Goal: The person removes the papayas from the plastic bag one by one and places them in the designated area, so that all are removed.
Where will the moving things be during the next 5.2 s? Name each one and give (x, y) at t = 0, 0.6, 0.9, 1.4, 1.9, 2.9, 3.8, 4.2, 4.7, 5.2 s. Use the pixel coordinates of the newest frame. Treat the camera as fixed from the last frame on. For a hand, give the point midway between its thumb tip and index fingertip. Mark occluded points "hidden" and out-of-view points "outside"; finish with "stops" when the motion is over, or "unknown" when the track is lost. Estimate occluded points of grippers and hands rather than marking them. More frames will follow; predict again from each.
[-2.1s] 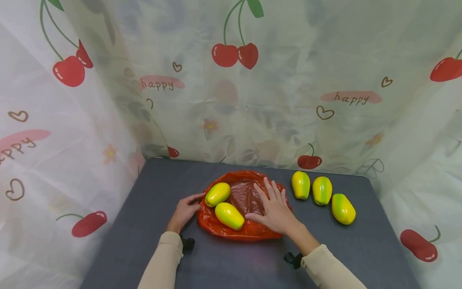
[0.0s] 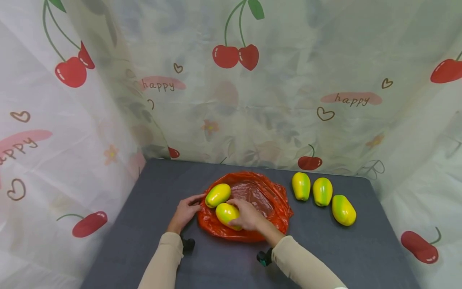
yellow-green papaya: (229, 216) (228, 216) (228, 216) (235, 211) (248, 211) (278, 208) (307, 213) (309, 216) stops
right hand: (227, 211) (228, 211) (228, 211) (235, 205) (246, 205) (278, 201) (305, 205) (308, 209) stops

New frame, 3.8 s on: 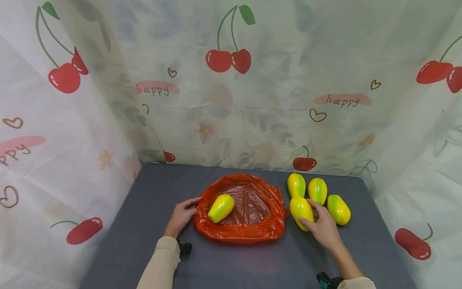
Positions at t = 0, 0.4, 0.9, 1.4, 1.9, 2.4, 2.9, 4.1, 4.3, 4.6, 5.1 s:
right hand: (301, 205) (303, 209) (305, 211) (306, 210) (306, 210) (299, 207) (288, 206) (248, 203) (243, 203) (237, 203) (225, 201)

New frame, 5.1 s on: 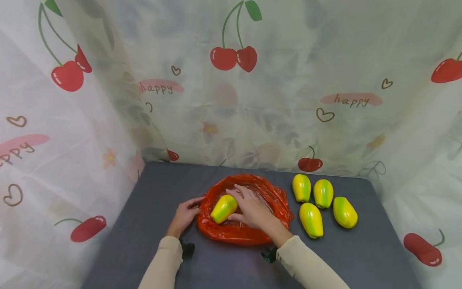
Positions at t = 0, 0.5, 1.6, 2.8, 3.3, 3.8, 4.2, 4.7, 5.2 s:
yellow-green papaya: (224, 209) (224, 209) (222, 210) (243, 202) (261, 201) (281, 202) (296, 200) (313, 205) (330, 213)
right hand: (228, 202) (223, 201) (222, 206) (242, 197) (259, 197) (279, 198) (293, 197) (311, 202) (328, 209)

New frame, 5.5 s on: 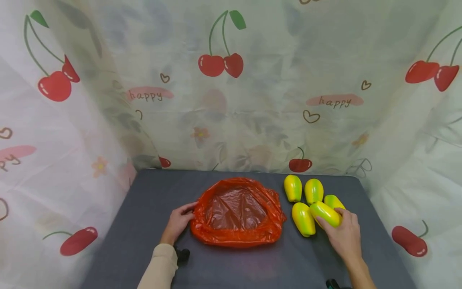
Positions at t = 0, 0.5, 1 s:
yellow-green papaya: (326, 214) (330, 220) (326, 225)
right hand: (324, 210) (329, 216) (326, 219)

